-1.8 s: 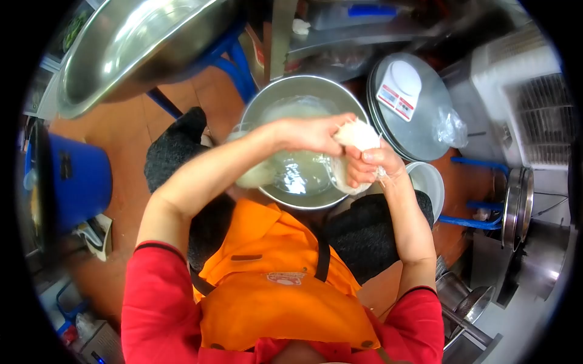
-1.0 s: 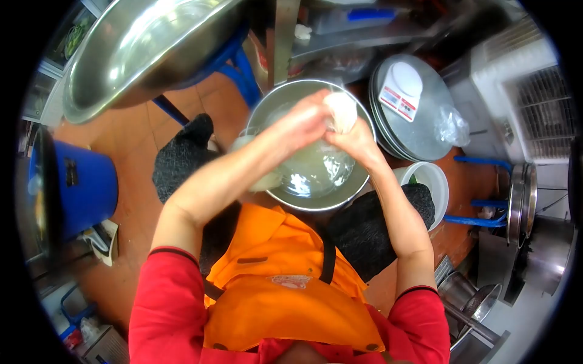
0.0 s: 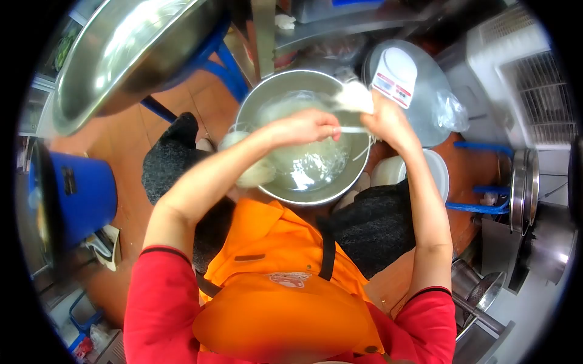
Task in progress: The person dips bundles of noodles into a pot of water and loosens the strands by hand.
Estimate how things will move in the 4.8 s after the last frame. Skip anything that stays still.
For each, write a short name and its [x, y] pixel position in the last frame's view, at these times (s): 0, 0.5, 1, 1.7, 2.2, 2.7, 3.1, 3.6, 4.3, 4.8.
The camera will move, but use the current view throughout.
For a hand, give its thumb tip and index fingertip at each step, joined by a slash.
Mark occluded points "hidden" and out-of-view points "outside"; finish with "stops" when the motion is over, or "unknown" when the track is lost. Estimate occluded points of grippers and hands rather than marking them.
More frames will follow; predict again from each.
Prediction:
white noodle bundle: [357, 100] [345, 107] [342, 104] [401, 97] [376, 101] [372, 104] [407, 93] [394, 54] [352, 124] [371, 91]
left hand: [338, 135]/[337, 140] [330, 118]/[328, 119] [326, 108]/[327, 112] [346, 155]/[334, 143] [355, 134]/[348, 138] [353, 110]/[351, 116] [329, 106]/[330, 108] [356, 132]/[354, 65] [348, 112]/[336, 116] [353, 126]/[357, 135]
right hand: [364, 115]/[369, 103] [350, 115]/[349, 106] [332, 116]/[323, 104] [394, 107]/[390, 91] [374, 113]/[367, 95] [365, 118]/[353, 103] [396, 111]/[386, 96] [399, 84]/[386, 73] [372, 122]/[373, 115] [378, 111]/[379, 97]

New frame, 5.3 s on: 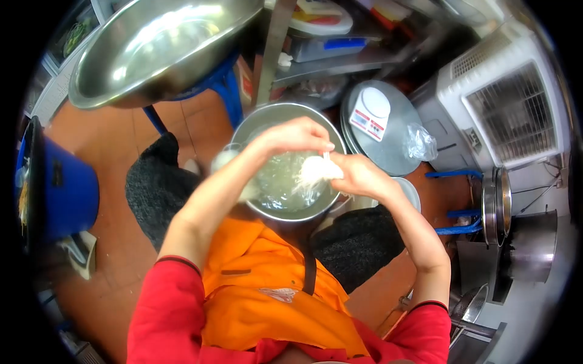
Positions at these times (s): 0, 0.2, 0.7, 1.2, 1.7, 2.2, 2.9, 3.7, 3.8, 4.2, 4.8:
white noodle bundle: [321, 169] [350, 125] [327, 161] [336, 149] [345, 138] [333, 148] [349, 131] [365, 114] [377, 112] [385, 110] [349, 126]
left hand: [331, 146]/[330, 150] [339, 134]/[344, 140] [335, 148]/[331, 150] [346, 148]/[340, 154] [336, 141]/[332, 146] [337, 130]/[337, 133] [351, 145]/[350, 147] [347, 146]/[343, 149] [340, 144]/[335, 142] [318, 190]/[313, 180] [323, 113]/[321, 121]
right hand: [335, 180]/[330, 165] [351, 139]/[347, 125] [343, 169]/[334, 152] [347, 151]/[351, 135] [350, 147]/[352, 135] [345, 156]/[342, 137] [355, 142]/[358, 128] [375, 128]/[366, 115] [383, 123]/[373, 112] [387, 124]/[382, 111] [359, 142]/[348, 125]

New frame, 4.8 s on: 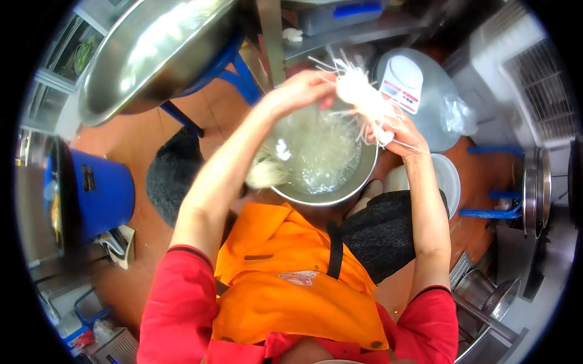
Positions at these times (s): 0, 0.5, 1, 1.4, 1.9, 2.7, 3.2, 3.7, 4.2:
white noodle bundle: [367, 100] [375, 89] [407, 79] [350, 76] [313, 171] [328, 87] [347, 113] [326, 117] [330, 90]
left hand: [337, 88]/[337, 97] [304, 111]/[306, 116] [288, 148]/[287, 148] [357, 120]/[363, 88] [321, 141]/[317, 141] [326, 114]/[327, 124] [328, 118]/[329, 127] [323, 110]/[327, 117] [329, 113]/[335, 115]
right hand: [379, 118]/[368, 100] [391, 104]/[377, 93] [421, 103]/[403, 78] [377, 98]/[367, 82] [333, 168]/[325, 148] [337, 100]/[343, 90] [352, 123]/[353, 108] [347, 121]/[345, 106] [346, 104]/[353, 89]

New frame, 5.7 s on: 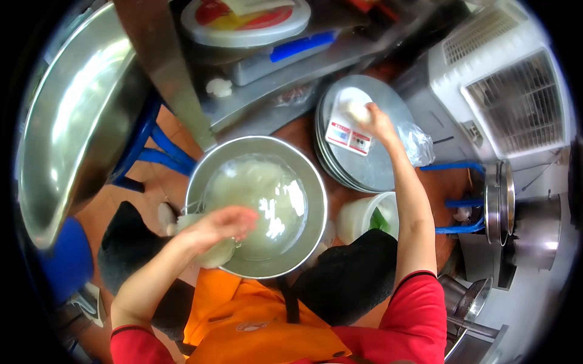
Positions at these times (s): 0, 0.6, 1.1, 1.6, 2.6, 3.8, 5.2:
white noodle bundle: [358, 112] [360, 103] [360, 103] [361, 104] [326, 206] [312, 200] [307, 221]
left hand: [245, 231]/[256, 217] [252, 219]/[262, 210] [251, 222]/[262, 212] [254, 221]/[261, 214] [305, 214]/[298, 213] [306, 222]/[310, 223] [309, 198]/[313, 198]
right hand: [360, 126]/[367, 106] [363, 120]/[375, 98] [362, 114]/[376, 94] [361, 116]/[372, 103] [332, 232]/[316, 197] [317, 238]/[330, 194] [330, 222]/[322, 201]

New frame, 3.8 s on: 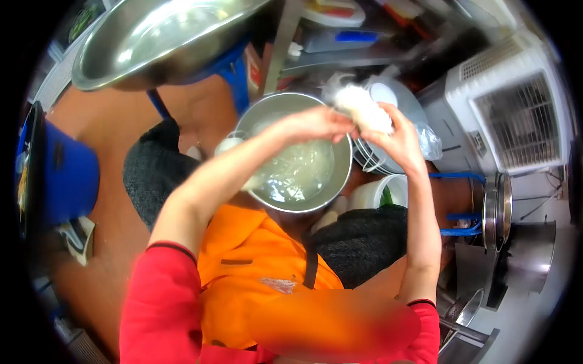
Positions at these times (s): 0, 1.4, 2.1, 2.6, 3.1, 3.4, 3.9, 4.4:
white noodle bundle: [363, 110] [347, 147] [348, 115] [355, 119] [386, 93] stops
left hand: [354, 130]/[354, 138] [353, 126]/[354, 130] [349, 135]/[351, 137] [337, 153]/[336, 159] [296, 148]/[296, 151] [294, 150]/[294, 150] [291, 156]/[292, 156] [290, 159]/[291, 159]
right hand: [365, 134]/[375, 110] [365, 149]/[360, 133] [358, 131]/[366, 115] [359, 134]/[365, 117] [386, 103]/[394, 93] [386, 106]/[395, 93] [388, 100]/[398, 85] [384, 100]/[391, 88]

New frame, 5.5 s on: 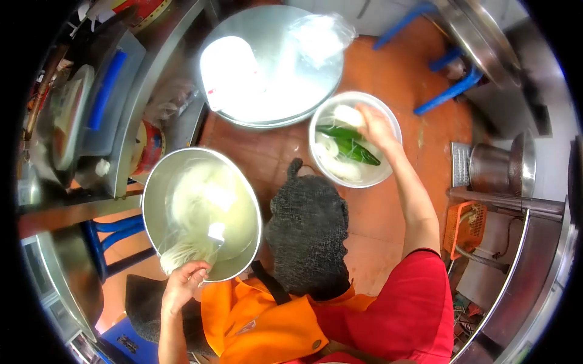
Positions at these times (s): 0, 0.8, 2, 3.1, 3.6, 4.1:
white noodle bundle: [349, 116] hidden hidden hidden [249, 228] [249, 228]
white noodle bundle: [185, 255] [185, 255] [176, 273] [155, 256] [179, 239] [173, 236]
left hand: [204, 272]/[208, 268] [156, 268]/[163, 260] [156, 293]/[162, 274] [157, 298]/[155, 282] [177, 278]/[171, 257] [169, 269]/[164, 248]
right hand: [362, 127]/[358, 107] [333, 103]/[329, 96] [166, 297]/[166, 291] [163, 265]/[160, 257] [174, 270]/[167, 252] [166, 263]/[162, 250]

